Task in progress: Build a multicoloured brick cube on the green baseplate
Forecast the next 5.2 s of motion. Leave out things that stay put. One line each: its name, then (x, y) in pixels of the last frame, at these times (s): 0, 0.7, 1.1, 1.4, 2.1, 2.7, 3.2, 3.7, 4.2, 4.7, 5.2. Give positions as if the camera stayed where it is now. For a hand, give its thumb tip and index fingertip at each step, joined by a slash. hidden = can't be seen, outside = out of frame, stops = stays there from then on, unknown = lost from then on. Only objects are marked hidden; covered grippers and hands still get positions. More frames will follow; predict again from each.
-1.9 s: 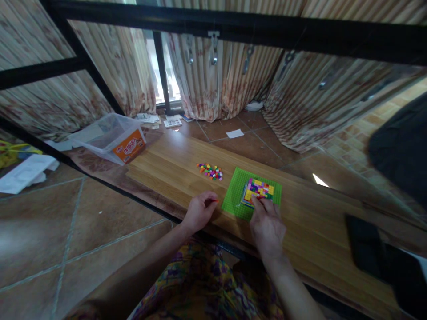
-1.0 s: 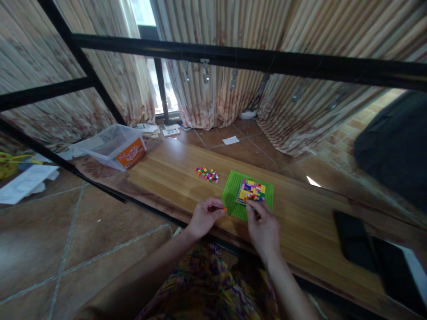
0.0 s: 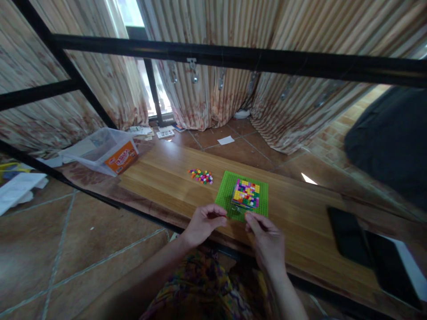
small orange brick: (246, 213) (239, 198) (241, 198) (241, 198) hidden hidden hidden hidden hidden hidden hidden
small red brick: hidden hidden hidden hidden (227, 214) (248, 206) (243, 200) (242, 199) (240, 200) (242, 199) (245, 200)
left hand: (230, 221)/(226, 217) (219, 217)/(218, 213) (218, 216)/(218, 213) (218, 216)/(218, 213) (230, 215)/(227, 211) (232, 213)/(234, 207) (224, 211)/(226, 208) (223, 211)/(226, 209) (215, 199)/(218, 197) (210, 183)/(213, 186) (232, 216)/(232, 217)
right hand: (247, 215)/(246, 215) (240, 198)/(238, 199) (242, 201)/(241, 201) (242, 201)/(238, 203) (236, 217)/(233, 213) (249, 209)/(246, 206) (246, 199)/(242, 198) (246, 198)/(241, 198) (244, 200)/(239, 199) (247, 201)/(242, 196) (236, 220)/(231, 217)

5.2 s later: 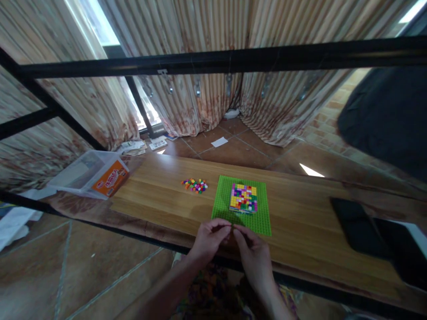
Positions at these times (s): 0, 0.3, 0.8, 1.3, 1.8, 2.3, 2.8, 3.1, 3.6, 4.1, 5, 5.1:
small pale brick: (232, 226) (238, 227) (237, 227) (244, 206) (240, 206) (240, 206) hidden hidden hidden hidden hidden hidden
small green brick: hidden hidden hidden hidden hidden hidden hidden hidden hidden (223, 204) (242, 204) (242, 204)
left hand: (232, 227)/(232, 227) (241, 229)/(238, 227) (243, 231)/(236, 225) (229, 222)/(227, 217) (227, 221)/(225, 218) (227, 223)/(226, 219) (205, 210)/(205, 207) (195, 199)/(197, 193) (199, 195)/(202, 194) (222, 206)/(225, 205) (241, 207)/(244, 211) (241, 207)/(243, 211)
right hand: (236, 231)/(232, 226) (239, 229)/(236, 228) (240, 231)/(237, 229) (247, 207)/(247, 206) (243, 204)/(244, 204) (243, 204)/(243, 206) (272, 216)/(272, 215) (275, 234)/(275, 231) (272, 234)/(271, 230) stops

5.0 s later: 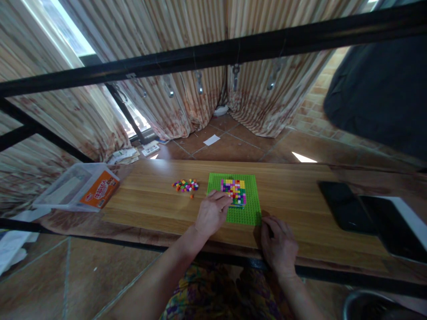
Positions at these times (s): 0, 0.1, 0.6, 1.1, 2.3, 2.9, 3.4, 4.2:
small orange brick: (193, 196) (193, 196) (193, 196) (193, 196) (206, 199) (227, 203) (233, 198) (232, 199)
left hand: (231, 202)/(234, 206) (230, 202)/(233, 206) (229, 201)/(233, 203) (222, 202)/(230, 196) (203, 202)/(209, 200) (225, 202)/(230, 206) (232, 202)/(237, 200) (231, 203)/(235, 204)

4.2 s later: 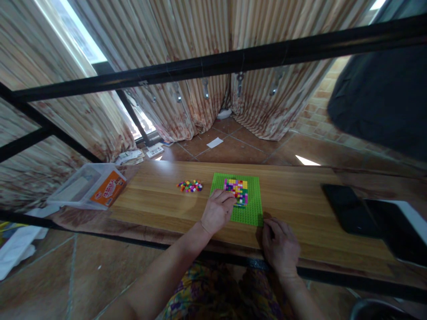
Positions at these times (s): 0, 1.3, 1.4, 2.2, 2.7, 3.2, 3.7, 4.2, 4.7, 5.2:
small red brick: hidden hidden hidden hidden (185, 189) (215, 197) (239, 194) (239, 197) hidden hidden
left hand: (234, 203)/(238, 205) (181, 206)/(182, 199) (181, 206)/(183, 201) (184, 200)/(185, 192) (184, 192)/(186, 190) (212, 198)/(215, 196) (238, 198)/(241, 197) (239, 199)/(241, 202) (239, 201)/(242, 198) (235, 212)/(237, 195)
right hand: (266, 225)/(264, 221) (237, 194)/(251, 184) (235, 193)/(248, 184) (247, 198)/(253, 188) (281, 211)/(280, 209) (274, 210)/(271, 209) (269, 210)/(267, 210) stops

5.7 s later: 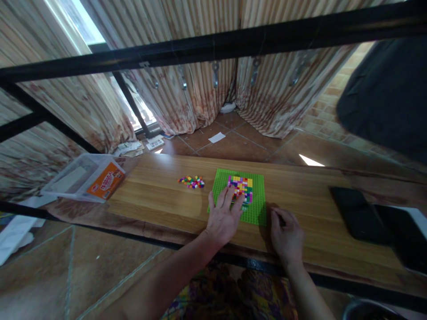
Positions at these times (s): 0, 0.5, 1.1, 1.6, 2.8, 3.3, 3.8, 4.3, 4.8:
left hand: (240, 211)/(244, 196) (233, 208)/(245, 193) (234, 209)/(239, 187) (238, 198)/(233, 182) (236, 189)/(231, 180) (237, 190)/(232, 181) (216, 201)/(216, 193) (217, 208)/(218, 198) (212, 213)/(216, 201)
right hand: (273, 213)/(270, 211) (272, 213)/(269, 212) (272, 208)/(271, 205) (246, 196)/(251, 185) (247, 188)/(250, 183) (247, 189)/(249, 184) (254, 168)/(254, 166) unknown

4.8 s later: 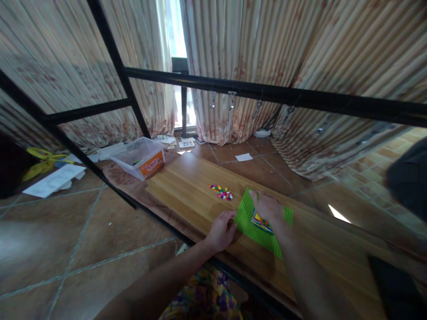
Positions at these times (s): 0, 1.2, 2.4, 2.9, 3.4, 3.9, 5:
small yellow brick: hidden hidden (265, 240) (272, 229) (271, 227) (270, 226) hidden
left hand: (235, 225)/(242, 215) (220, 188)/(224, 188) (265, 240)/(266, 235) (252, 220)/(254, 213) (259, 219)/(260, 214) (265, 222)/(260, 207) (262, 197)/(261, 193)
right hand: (251, 190)/(256, 192) (255, 192)/(255, 202) (271, 243)/(267, 240) (276, 230)/(271, 227) (275, 229)/(268, 225) (273, 225)/(279, 224) (283, 203)/(287, 200)

